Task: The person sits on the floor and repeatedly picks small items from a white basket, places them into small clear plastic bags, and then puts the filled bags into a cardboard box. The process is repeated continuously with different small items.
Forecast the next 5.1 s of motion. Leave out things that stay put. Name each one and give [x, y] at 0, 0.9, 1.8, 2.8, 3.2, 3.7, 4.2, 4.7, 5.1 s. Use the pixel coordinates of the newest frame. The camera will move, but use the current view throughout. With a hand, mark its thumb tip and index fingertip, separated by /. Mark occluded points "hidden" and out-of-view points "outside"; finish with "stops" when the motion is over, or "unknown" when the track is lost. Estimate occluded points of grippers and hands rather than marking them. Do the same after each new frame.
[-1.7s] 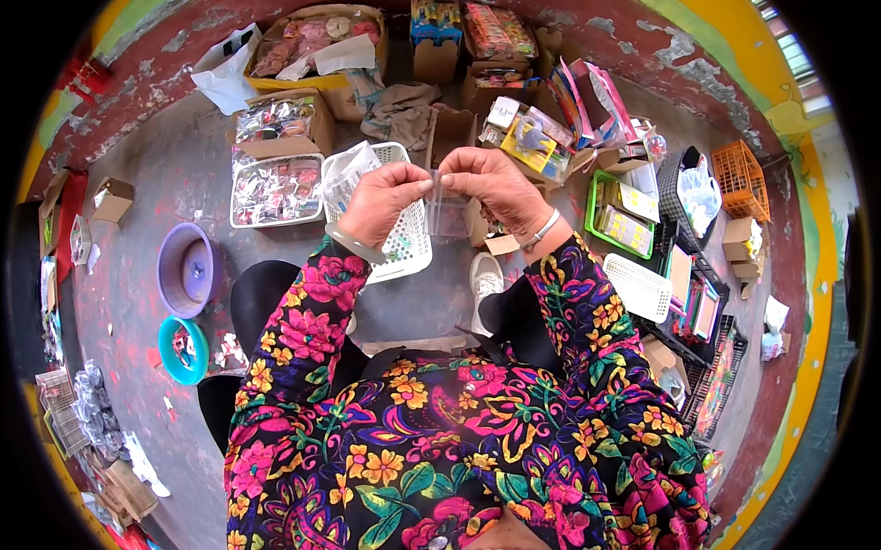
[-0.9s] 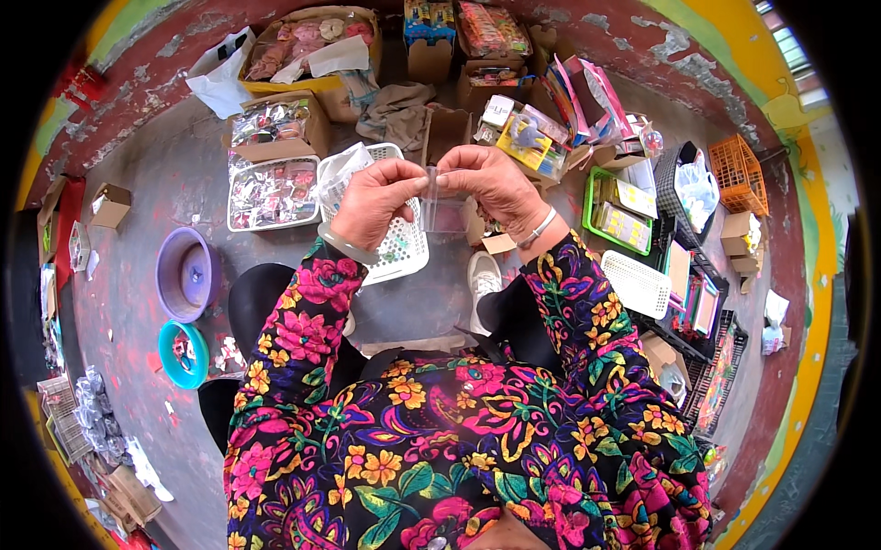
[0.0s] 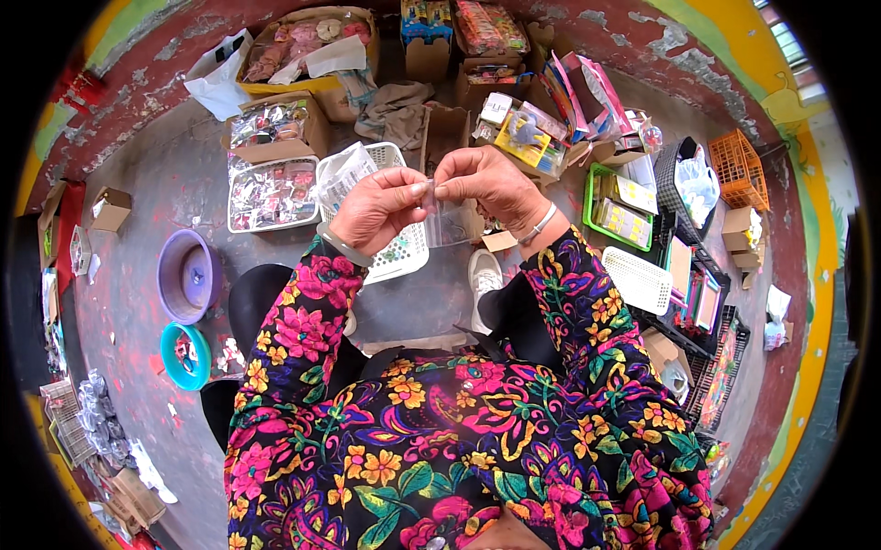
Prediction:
small clear plastic zip bag: [446, 213] [428, 192] [435, 198] [443, 205] [442, 207] [445, 211] [445, 217] [442, 210] [442, 196]
left hand: [419, 183]/[426, 185] [407, 173]/[414, 172] [414, 179]/[421, 177] [433, 197]/[440, 194] [421, 182]/[425, 180] [424, 184]/[428, 183] [424, 192]/[428, 193] [425, 187]/[426, 191] [419, 183]/[422, 186]
right hand: [441, 192]/[441, 189] [432, 181]/[431, 177] [437, 177]/[433, 181] [441, 184]/[438, 189] [440, 186]/[440, 184] [441, 191]/[441, 188] [444, 201]/[442, 199] [439, 192]/[440, 191] [443, 185]/[450, 165]

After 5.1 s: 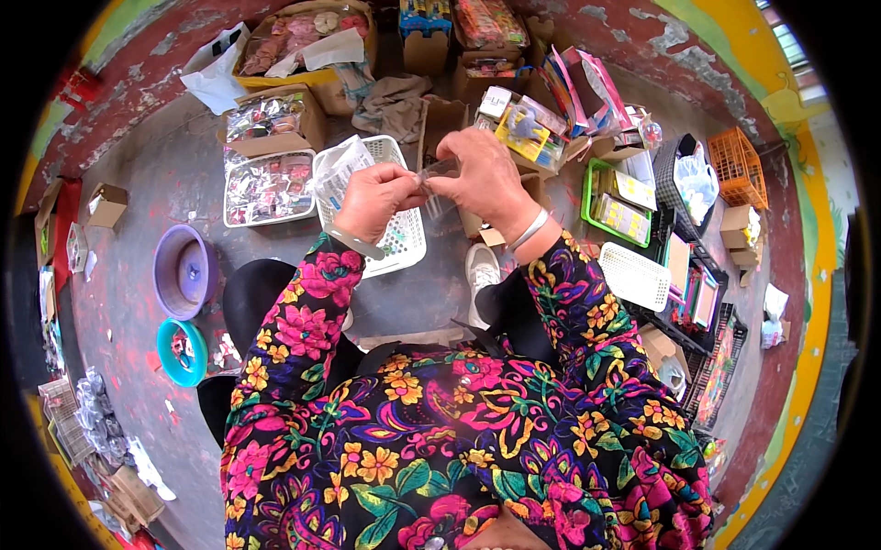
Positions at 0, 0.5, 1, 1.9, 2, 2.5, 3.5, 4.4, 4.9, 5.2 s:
small clear plastic zip bag: [439, 190] [432, 157] [425, 172] [417, 165] [417, 167] [428, 187] [435, 210] stops
left hand: [415, 177]/[418, 180] [416, 173]/[424, 173] [422, 185]/[425, 184] [422, 187]/[423, 196] [424, 187]/[423, 197] [423, 191]/[421, 199] [411, 190]/[423, 201] [418, 181]/[426, 185] [414, 178]/[419, 175] [414, 178]/[418, 179]
right hand: [440, 179]/[447, 159] [433, 174]/[439, 175] [434, 177]/[436, 179] [433, 174]/[431, 174] [434, 179]/[433, 177] [434, 182]/[436, 181] stops

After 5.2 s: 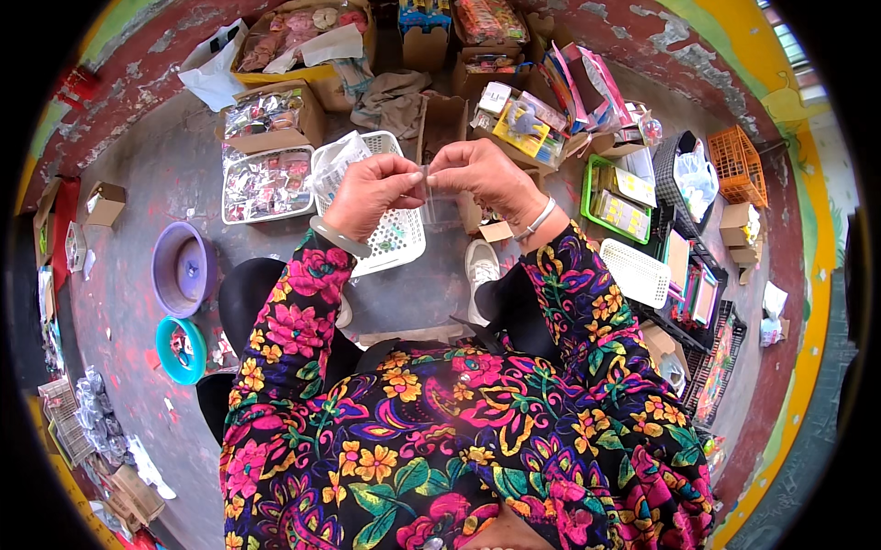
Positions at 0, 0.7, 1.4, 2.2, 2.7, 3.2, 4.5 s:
small clear plastic zip bag: [439, 201] [447, 203] [439, 203] [436, 210] [438, 178] [427, 163] [407, 127]
left hand: [415, 173]/[419, 174] [415, 174]/[420, 176] [419, 177]/[422, 177] [409, 177]/[415, 182] [412, 162]/[420, 163] [414, 166]/[421, 163] [407, 158]/[399, 152]
right hand: [434, 181]/[433, 181] [439, 184]/[439, 186] [434, 177]/[433, 178] [430, 183]/[429, 179] [447, 155]/[450, 149] [436, 167]/[433, 163] [445, 145]/[440, 143]

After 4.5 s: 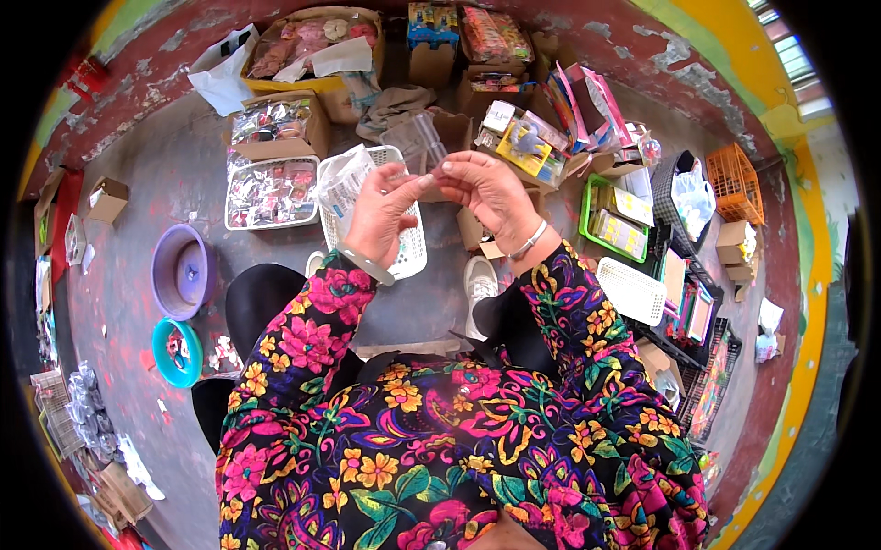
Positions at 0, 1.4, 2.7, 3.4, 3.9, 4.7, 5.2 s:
small clear plastic zip bag: [416, 144] [421, 170] [420, 168] [419, 167] [419, 182] [409, 169] [413, 173]
left hand: [415, 175]/[406, 168] [425, 188]/[426, 187] [419, 185]/[422, 185] [420, 186]/[424, 184] [420, 199]/[421, 198] [411, 187]/[417, 184] [408, 188]/[415, 188]
right hand: [452, 163]/[447, 161] [442, 189]/[441, 189] [441, 183]/[439, 186] [443, 195]/[440, 197] [434, 205]/[434, 203] [435, 191]/[435, 192] [434, 197]/[433, 197]

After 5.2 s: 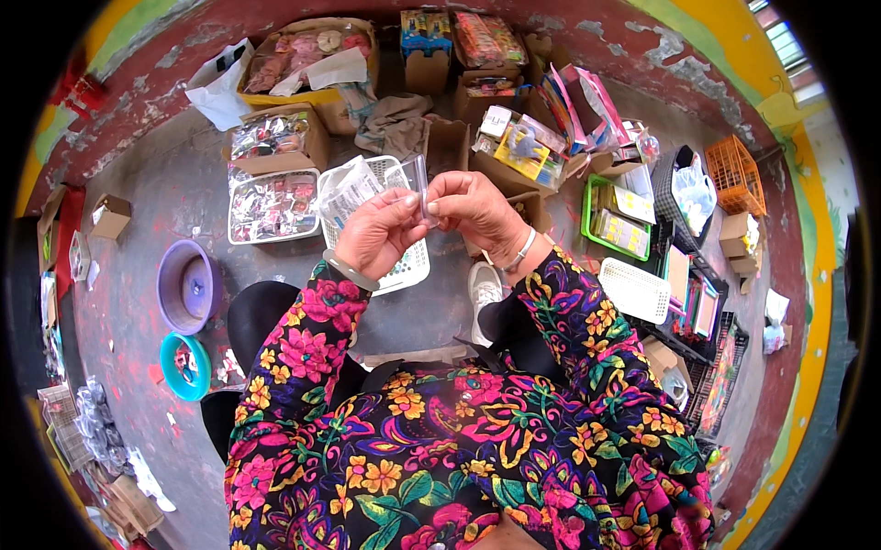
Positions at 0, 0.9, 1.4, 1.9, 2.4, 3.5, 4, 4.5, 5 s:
small clear plastic zip bag: [410, 181] [437, 227] [433, 196] [431, 220] [429, 232] [435, 221] [429, 209] [420, 182] [439, 193]
left hand: [406, 197]/[413, 196] [415, 214]/[433, 207] [402, 195]/[405, 169] [417, 201]/[419, 199] [413, 207]/[415, 201] [424, 209]/[425, 204] [422, 206]/[427, 199] [421, 198]/[427, 193] [415, 195]/[421, 199]
right hand: [432, 205]/[431, 205] [440, 187]/[435, 190] [445, 181]/[444, 182] [438, 199]/[433, 199] [434, 201]/[430, 202] [441, 205]/[439, 202] [435, 199]/[444, 196] [436, 195]/[444, 197] [440, 180]/[444, 157]

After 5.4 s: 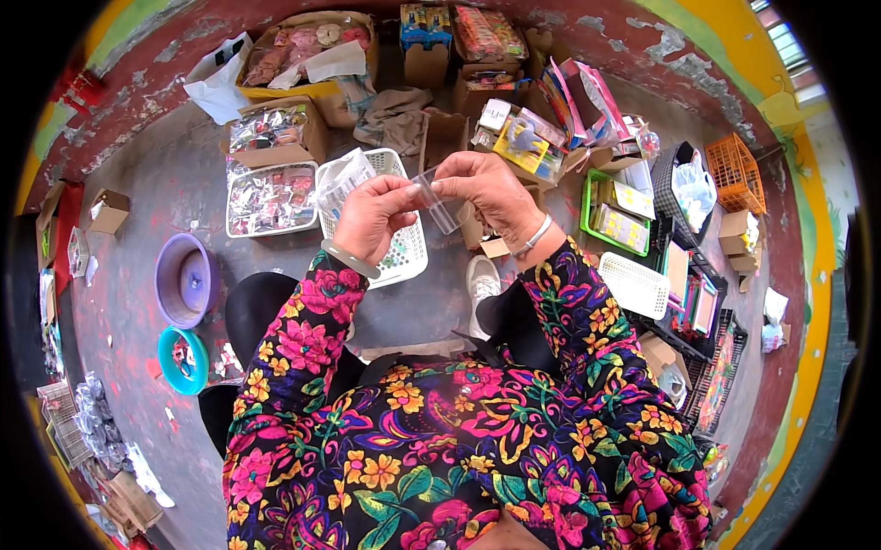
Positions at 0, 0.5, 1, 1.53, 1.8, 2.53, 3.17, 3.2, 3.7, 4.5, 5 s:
small clear plastic zip bag: [432, 202] [437, 213] [449, 227] [432, 216] [436, 191] [425, 180] [420, 178] [420, 178] [419, 175] [432, 212] [401, 171]
left hand: [409, 187]/[414, 188] [419, 194]/[425, 191] [416, 202]/[423, 201] [419, 196]/[424, 197] [411, 188]/[416, 188] [410, 185]/[415, 183] [420, 195]/[424, 195] [420, 195]/[423, 196] [421, 195]/[422, 194] [421, 202]/[423, 201] [406, 182]/[407, 177]
right hand: [437, 186]/[438, 184] [437, 198]/[435, 194] [439, 206]/[435, 203] [434, 201]/[433, 199] [433, 182]/[448, 162] [434, 186]/[432, 184] [433, 195]/[438, 193] [433, 196]/[438, 194] [432, 195]/[434, 190] [435, 201]/[430, 187] [435, 175]/[430, 174]

